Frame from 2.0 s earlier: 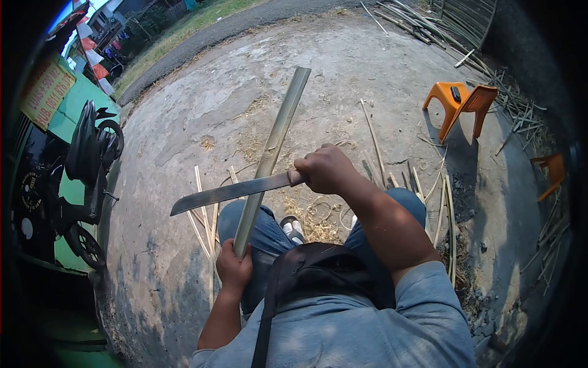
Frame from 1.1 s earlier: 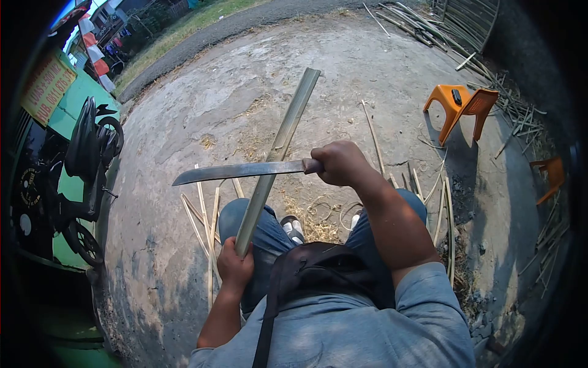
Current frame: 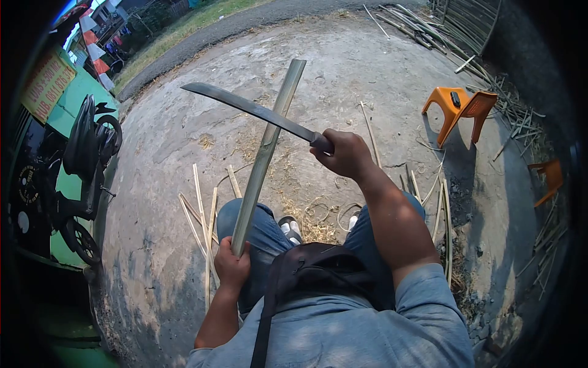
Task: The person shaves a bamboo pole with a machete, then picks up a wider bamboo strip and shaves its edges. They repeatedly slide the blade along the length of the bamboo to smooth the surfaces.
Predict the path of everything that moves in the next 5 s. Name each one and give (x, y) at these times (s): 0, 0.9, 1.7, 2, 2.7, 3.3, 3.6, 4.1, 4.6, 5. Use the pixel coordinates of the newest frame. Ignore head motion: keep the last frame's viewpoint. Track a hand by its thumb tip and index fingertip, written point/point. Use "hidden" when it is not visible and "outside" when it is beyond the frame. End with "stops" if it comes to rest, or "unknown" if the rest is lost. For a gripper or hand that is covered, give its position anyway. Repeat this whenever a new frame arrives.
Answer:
machete: (266, 114) (238, 172) (246, 142) (245, 137) (259, 121) (271, 115) (248, 180) (249, 153) (267, 113) (242, 206)
right hand: (314, 150)/(324, 144) (294, 187)/(302, 170) (300, 159)/(312, 150) (298, 164)/(313, 155) (308, 153)/(326, 147) (313, 148)/(330, 143) (293, 187)/(305, 170) (298, 174)/(311, 163) (314, 152)/(320, 149) (297, 184)/(303, 180)

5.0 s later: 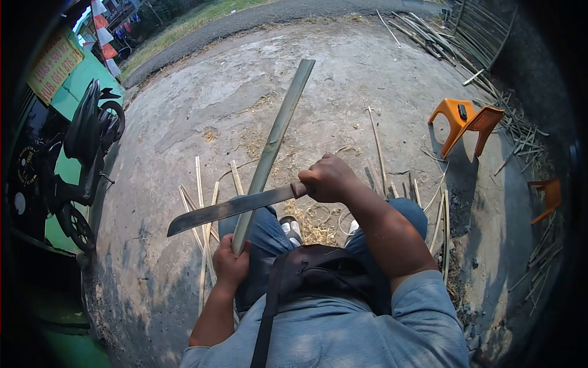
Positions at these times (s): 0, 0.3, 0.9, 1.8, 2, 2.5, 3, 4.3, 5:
machete: (248, 203) (254, 162) (257, 173) (276, 116) (258, 141) (270, 123) (285, 103) (285, 112) (283, 125)
long green bamboo strip: (269, 155) (264, 152) (267, 152) (272, 153) (271, 152) (272, 153) (277, 151) (280, 155) (283, 159)
right hand: (306, 184)/(312, 181) (315, 174)/(322, 172) (322, 169)/(324, 168) (333, 154)/(333, 151) (324, 166)/(325, 161) (327, 156)/(328, 154) (341, 149)/(342, 147) (342, 150)/(345, 148) (338, 155)/(342, 152)

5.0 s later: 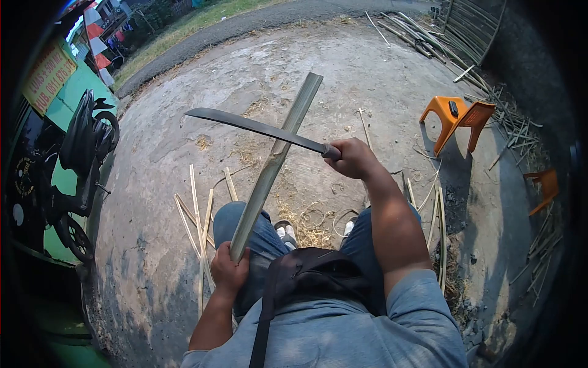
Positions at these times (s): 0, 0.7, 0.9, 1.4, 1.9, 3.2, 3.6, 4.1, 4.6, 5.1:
machete: (271, 132) (279, 126) (272, 118) (294, 99) (268, 140) (267, 133) (309, 82) (318, 77) (258, 147) (305, 84)
right hand: (327, 158)/(330, 155) (333, 154)/(332, 152) (321, 156)/(322, 155) (336, 149)/(337, 149) (332, 159)/(328, 154) (331, 149)/(333, 148) (342, 142)/(344, 139) (351, 137)/(352, 135) (326, 156)/(331, 156) (344, 136)/(345, 135)

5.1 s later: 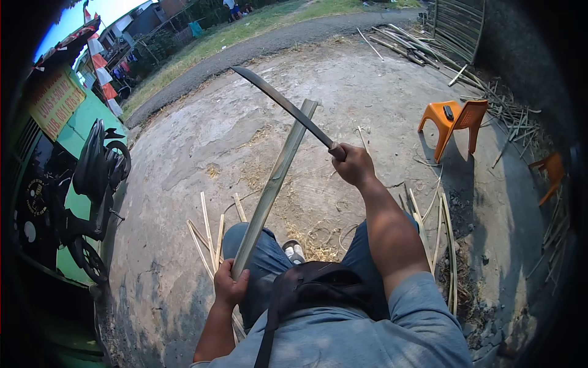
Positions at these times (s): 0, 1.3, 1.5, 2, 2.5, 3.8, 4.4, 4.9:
machete: (294, 111) (269, 149) (254, 181) (268, 178) (252, 198) (266, 174) (258, 182) (252, 205)
long green bamboo strip: (272, 188) (278, 216) (261, 206) (269, 211) (250, 201) (254, 207) (254, 212) (255, 215)
left hand: (247, 272)/(237, 264) (239, 283)/(232, 282) (237, 280)/(233, 283) (241, 277)/(234, 281) (238, 275)/(235, 282) (234, 278)/(236, 292) (237, 278)/(236, 291) (241, 277)/(236, 290)
right hand: (334, 154)/(335, 153) (325, 168)/(325, 167) (315, 185)/(316, 182) (319, 188)/(317, 185) (311, 199)/(309, 198) (318, 195)/(311, 194) (311, 200)/(305, 198) (306, 209)/(302, 207)

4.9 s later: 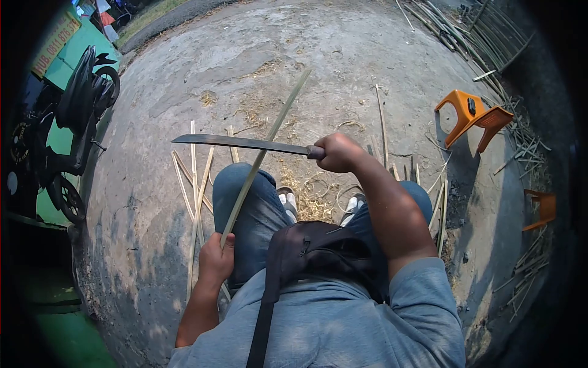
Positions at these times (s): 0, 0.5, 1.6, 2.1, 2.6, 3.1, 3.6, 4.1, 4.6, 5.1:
machete: (257, 144) (261, 145) (269, 115) (264, 119) (248, 153) (255, 142) (251, 149) (254, 147) (252, 145) (246, 147)
right hand: (322, 160)/(316, 157) (328, 160)/(324, 156) (327, 150)/(320, 144) (327, 151)/(318, 146) (302, 173)/(319, 159) (305, 167)/(318, 157) (310, 156)/(315, 153) (319, 156)/(319, 153) (314, 159)/(315, 156) (305, 157)/(311, 156)

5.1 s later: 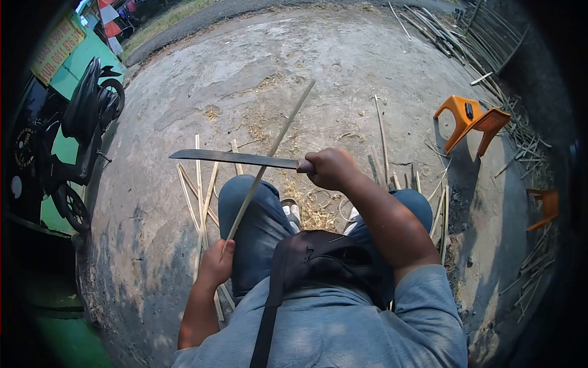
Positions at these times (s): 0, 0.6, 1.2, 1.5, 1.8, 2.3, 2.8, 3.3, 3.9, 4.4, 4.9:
machete: (250, 159) (245, 174) (265, 136) (254, 145) (257, 130) (265, 129) (243, 168) (246, 167) (256, 158) (264, 139) (276, 120)
right hand: (306, 168)/(312, 167) (304, 175)/(310, 174) (321, 162)/(322, 159) (311, 158)/(315, 158) (310, 158)/(313, 156) (315, 154)/(317, 154) (308, 170)/(309, 167) (307, 176)/(307, 172) (319, 172)/(316, 168) (322, 167)/(317, 162) (323, 153)/(321, 150)

